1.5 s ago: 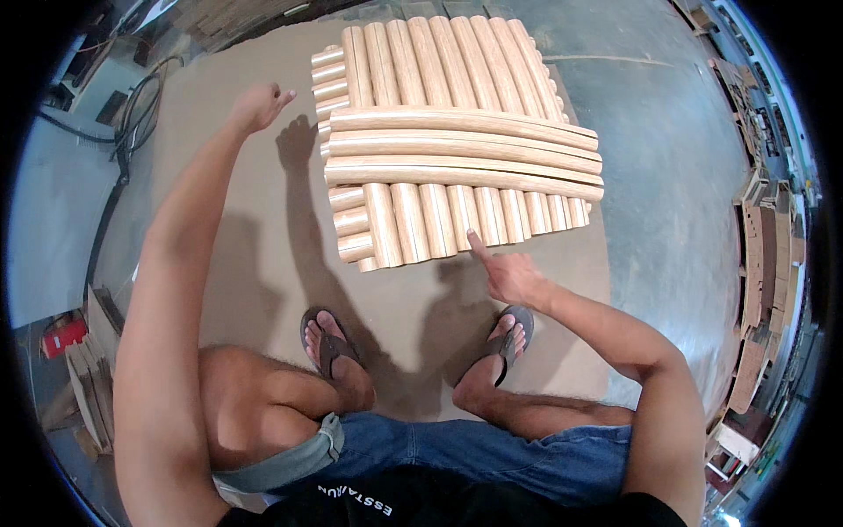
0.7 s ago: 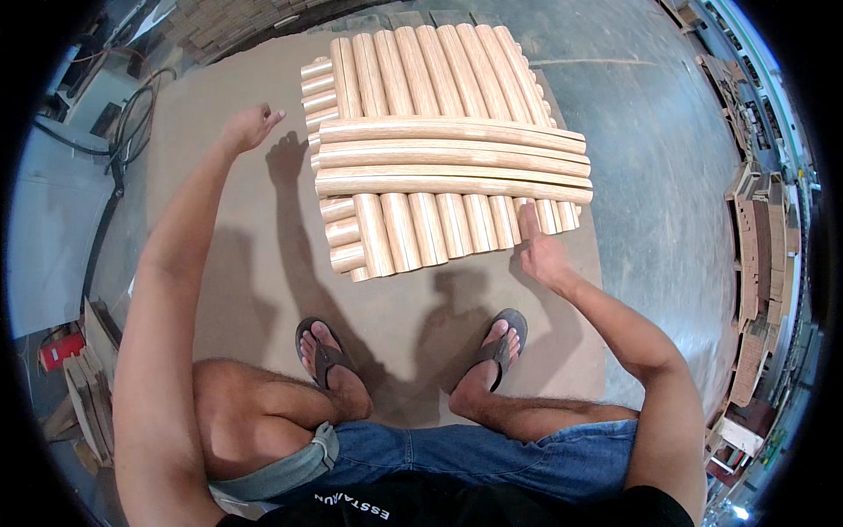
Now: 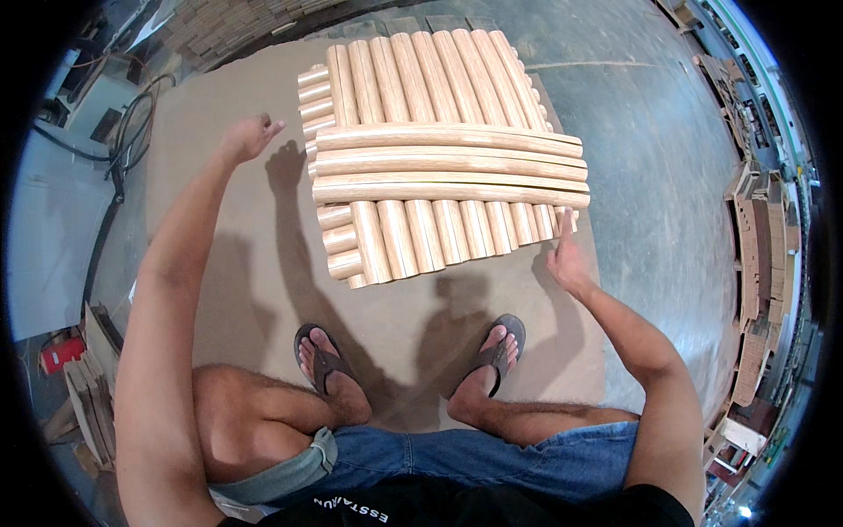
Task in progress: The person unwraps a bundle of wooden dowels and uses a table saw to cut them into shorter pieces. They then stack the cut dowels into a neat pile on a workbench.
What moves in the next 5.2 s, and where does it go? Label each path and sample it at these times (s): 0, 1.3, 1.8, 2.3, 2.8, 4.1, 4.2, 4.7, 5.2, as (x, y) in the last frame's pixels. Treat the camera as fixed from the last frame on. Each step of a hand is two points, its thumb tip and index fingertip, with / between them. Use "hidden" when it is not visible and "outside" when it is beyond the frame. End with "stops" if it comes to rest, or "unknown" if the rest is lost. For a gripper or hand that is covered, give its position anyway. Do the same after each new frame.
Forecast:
single rounded wooden dowel: (453, 190) (372, 190) (318, 200) (331, 182) stops
pair of wooden dowels: (454, 149) (454, 149) (454, 149) (454, 149) (454, 149) (465, 147) (463, 145) (457, 145) (414, 69)
left hand: (282, 122)/(265, 128) (242, 133)/(246, 137) (291, 73)/(294, 72) (312, 64)/(313, 59) (324, 53)/(323, 49) (340, 115)/(334, 131) (337, 116)/(332, 133) (324, 118)/(328, 135) (297, 47)/(304, 69)
right hand: (551, 254)/(569, 212) (513, 240)/(504, 251) (369, 317)/(357, 318) (378, 304)/(367, 302) (402, 284)/(372, 284) (592, 138)/(592, 145) (585, 141)/(581, 151) (579, 131)/(572, 140) (537, 52)/(533, 62)

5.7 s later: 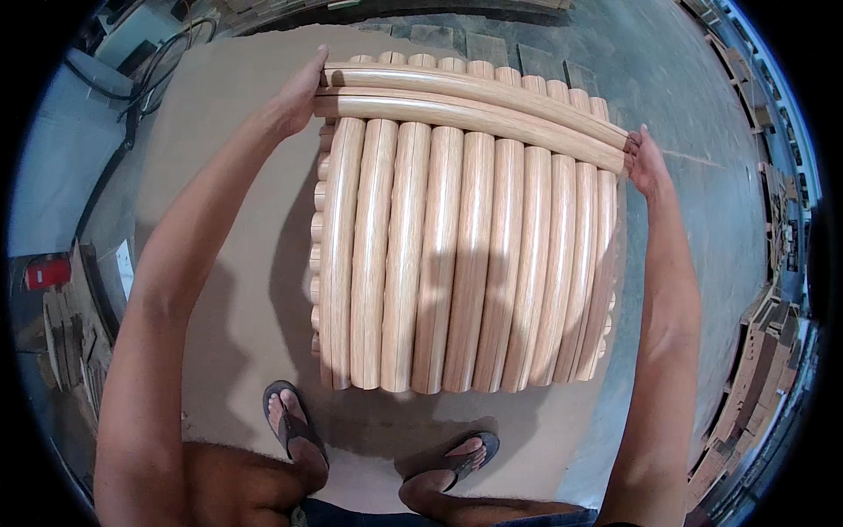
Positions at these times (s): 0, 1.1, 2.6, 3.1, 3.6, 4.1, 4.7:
pair of wooden dowels: (481, 105) (507, 113) stops
left hand: (323, 47)/(338, 68) (340, 312)/(327, 298) (296, 440)/(305, 438) outside outside unknown
right hand: (640, 124)/(622, 131) (604, 316)/(608, 306) outside outside outside outside outside

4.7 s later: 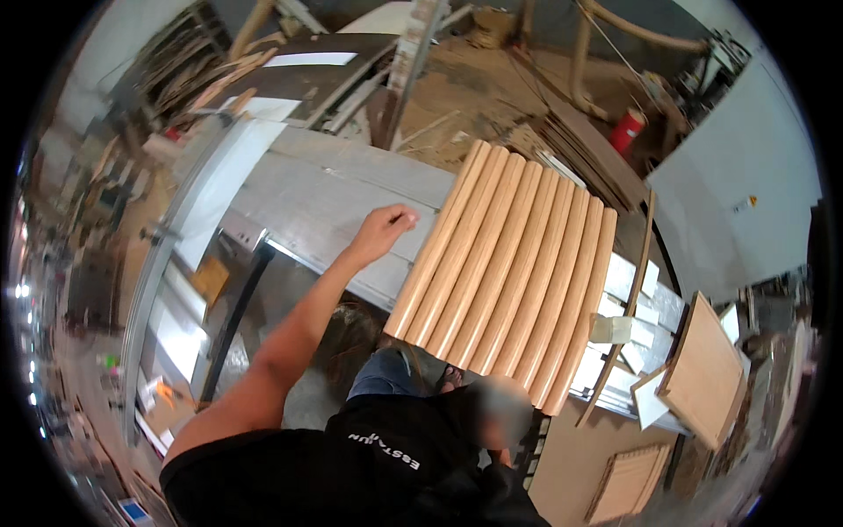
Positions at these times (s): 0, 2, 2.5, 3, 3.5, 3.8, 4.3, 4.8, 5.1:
bunch of three wooden dowels: (456, 245) (460, 245) (442, 247) (451, 253) (446, 258) (440, 256) (433, 310) (499, 509) outside
left hand: (410, 217)/(416, 222) (517, 166)/(509, 168) (485, 155)/(485, 162) (506, 169)/(505, 175) (502, 166)/(501, 173) (494, 153)/(494, 158) (488, 169)/(487, 180) (606, 365)/(594, 350) (640, 476)/(629, 466)
right hand: (474, 412)/(472, 410) (438, 378)/(440, 367) (428, 390)/(433, 377) (430, 397)/(439, 391) (418, 393)/(429, 385) (416, 395)/(424, 382) (419, 439)/(422, 419) outside outside

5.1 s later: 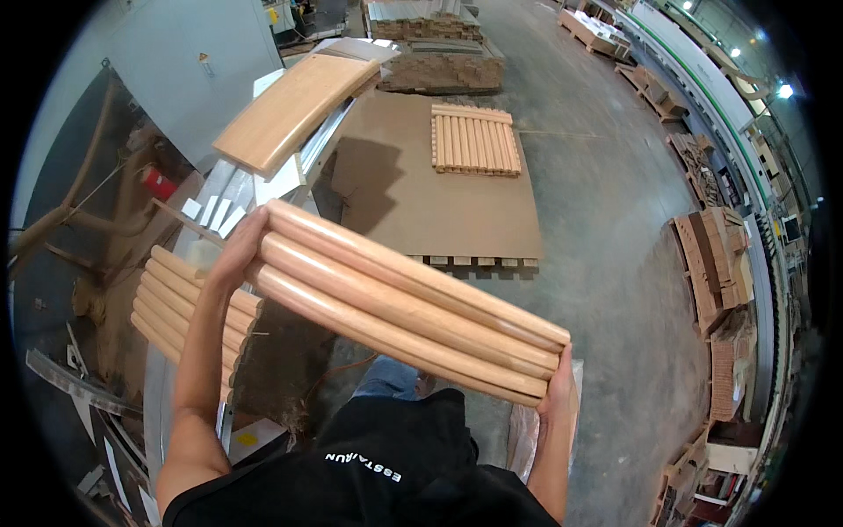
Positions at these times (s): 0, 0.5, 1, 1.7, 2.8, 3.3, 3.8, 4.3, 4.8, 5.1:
bunch of three wooden dowels: (408, 304) (488, 190) (502, 112) (479, 135) (473, 135) (470, 126) (469, 126) (477, 127) stops
left hand: (264, 206)/(282, 212) (388, 119)/(395, 134) (417, 77)/(420, 89) (429, 117)/(433, 124) (426, 127)/(427, 131) (426, 120)/(429, 124) (429, 115)/(431, 120) (423, 111)/(417, 117) (429, 205)/(434, 221) (470, 238)/(474, 253)
right hand: (572, 346)/(546, 340) (619, 225)/(599, 230) (599, 130)/(586, 138) (538, 135)/(531, 141) (523, 139)/(521, 144) (521, 130)/(516, 133) (520, 129)/(517, 134) (541, 130)/(543, 135) (537, 171)/(538, 173) (542, 176)/(543, 180)

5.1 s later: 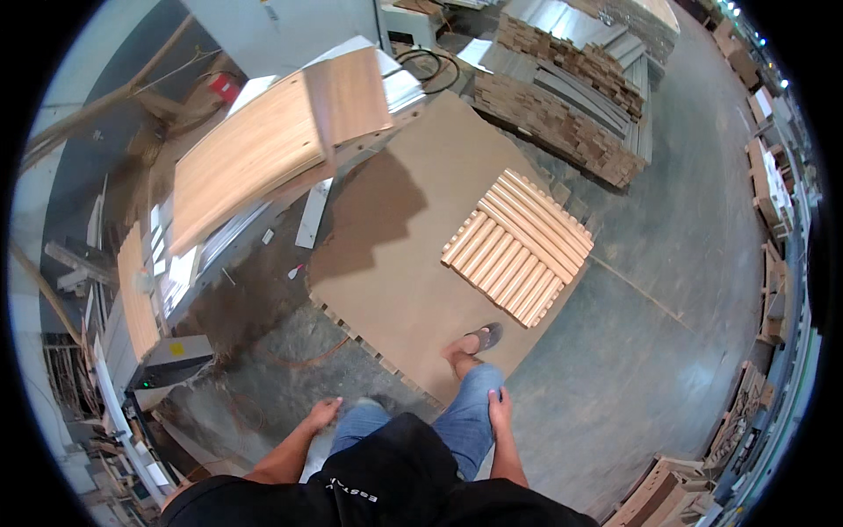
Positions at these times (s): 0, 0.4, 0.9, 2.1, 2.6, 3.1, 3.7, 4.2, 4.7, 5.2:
bunch of three wooden dowels: (132, 292) (132, 292) (132, 292) (132, 292) (142, 309) (139, 315) (132, 318) (138, 320) (134, 322) (127, 336)
left hand: (339, 399)/(340, 407) (291, 444)/(301, 442) (254, 456)/(266, 450) (120, 278)/(121, 272) (135, 245)/(146, 245) (129, 261)/(139, 262) (124, 267)/(134, 260) (125, 269)/(135, 263) (124, 271)/(134, 266) (113, 283)/(122, 276)
right hand: (490, 393)/(500, 388) (413, 402)/(429, 391) (286, 411)/(296, 401) (164, 371)/(174, 366) (162, 370)/(176, 365) (169, 378)/(182, 372) (155, 371)/(173, 368) (173, 382)/(183, 375) (162, 381)/(177, 375) (165, 401)/(179, 396)

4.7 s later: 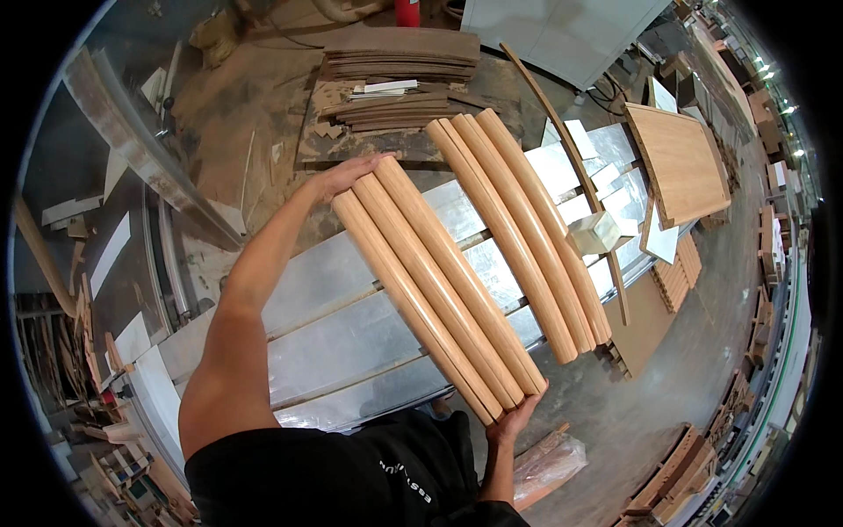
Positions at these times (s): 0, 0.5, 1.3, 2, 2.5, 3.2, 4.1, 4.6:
bunch of three wooden dowels: (444, 289) (470, 321) (650, 426) (710, 359) (697, 296) (665, 268) stops
left hand: (384, 158)/(396, 157) (393, 174)/(406, 168) (699, 343)/(691, 324) (729, 284)/(721, 281) (698, 239)/(691, 236) (664, 226)/(660, 226) (667, 223)/(660, 224) (661, 215)/(654, 217)
right hand: (544, 396)/(543, 377) (575, 424)/(574, 405) (648, 493)/(649, 479) (717, 425)/(713, 418) (719, 343)/(712, 341) (689, 301)/(684, 299) (693, 296)/(687, 293) (696, 300)/(690, 300)

